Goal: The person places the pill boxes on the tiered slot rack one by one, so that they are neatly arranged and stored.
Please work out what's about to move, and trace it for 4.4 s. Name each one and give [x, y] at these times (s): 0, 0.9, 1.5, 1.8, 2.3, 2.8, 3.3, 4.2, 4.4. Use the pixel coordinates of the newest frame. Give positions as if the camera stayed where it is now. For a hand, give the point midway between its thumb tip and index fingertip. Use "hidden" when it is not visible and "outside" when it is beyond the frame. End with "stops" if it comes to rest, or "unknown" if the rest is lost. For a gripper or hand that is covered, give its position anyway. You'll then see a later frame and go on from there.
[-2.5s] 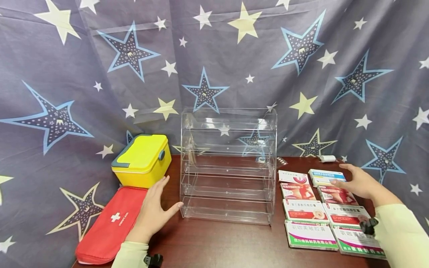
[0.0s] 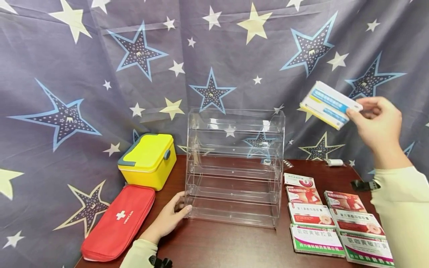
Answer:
white and blue pill box: [330, 105] [224, 110] [215, 114] [210, 115] stops
right hand: [344, 109] [236, 103] [226, 107] [221, 108] [221, 107] [226, 108] [300, 121] [306, 179] [305, 181]

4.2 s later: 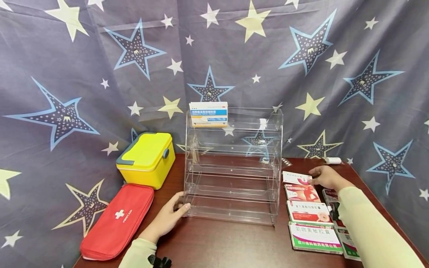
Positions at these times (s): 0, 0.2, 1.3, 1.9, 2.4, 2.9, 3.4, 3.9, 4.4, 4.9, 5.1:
white pill box with red arcs: [297, 178] [297, 178] [299, 176] [313, 132] [289, 84] [259, 106] [258, 117] stops
right hand: [304, 178] [304, 179] [308, 176] [323, 136] [303, 88] [273, 103] [269, 109] [269, 110] [270, 110] [271, 110] [280, 108]

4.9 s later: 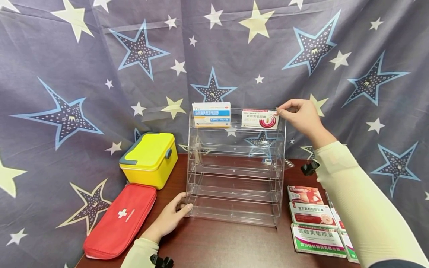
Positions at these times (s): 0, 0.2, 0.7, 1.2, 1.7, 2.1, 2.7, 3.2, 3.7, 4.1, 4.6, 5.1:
small red pill box: [340, 201] [340, 201] [340, 201] [340, 201] [340, 201] [349, 200] [353, 198] [353, 196] [357, 167] [335, 129] [245, 128] [219, 138]
right hand: [274, 110] [283, 109] [330, 150] [345, 182] [344, 193] [346, 196] [352, 195] [355, 193] [364, 173] [340, 142] [256, 130] [227, 134]

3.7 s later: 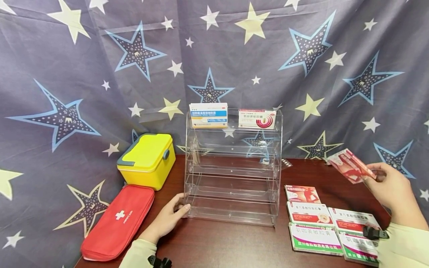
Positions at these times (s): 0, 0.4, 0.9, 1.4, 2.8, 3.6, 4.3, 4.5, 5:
small red pill box: [351, 166] [328, 129] [241, 128] [216, 139] [208, 139] stops
right hand: [360, 172] [336, 141] [253, 130] [225, 134] [216, 136] [285, 141] [303, 184] [305, 188] [306, 193]

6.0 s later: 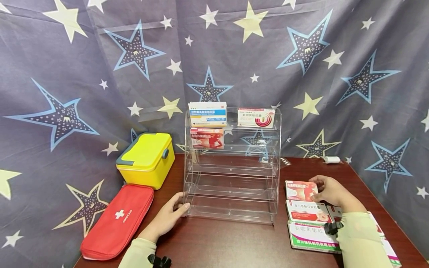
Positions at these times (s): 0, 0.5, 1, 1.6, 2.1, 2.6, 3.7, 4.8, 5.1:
small red pill box: [302, 191] [303, 191] [307, 174] [319, 123] [266, 119] [253, 135] stops
right hand: [305, 190] [308, 187] [315, 174] [330, 132] [280, 120] [263, 130] [262, 135] [317, 163] [342, 191]

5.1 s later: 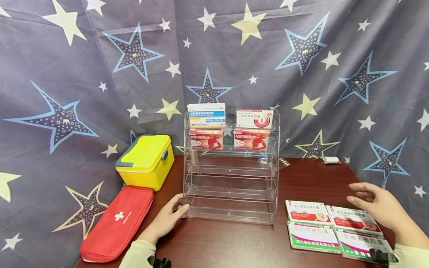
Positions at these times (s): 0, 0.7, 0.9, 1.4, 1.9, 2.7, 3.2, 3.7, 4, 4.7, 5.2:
white pill box with red band: [353, 219] [353, 219] [353, 217] [354, 215] [355, 211] [356, 181] [292, 151] [224, 155] [213, 160] [206, 161] [205, 162]
right hand: [341, 190] [350, 209] [350, 211] [353, 212] [358, 207] [368, 190] [306, 156] [236, 154] [223, 158] [219, 158] [219, 159]

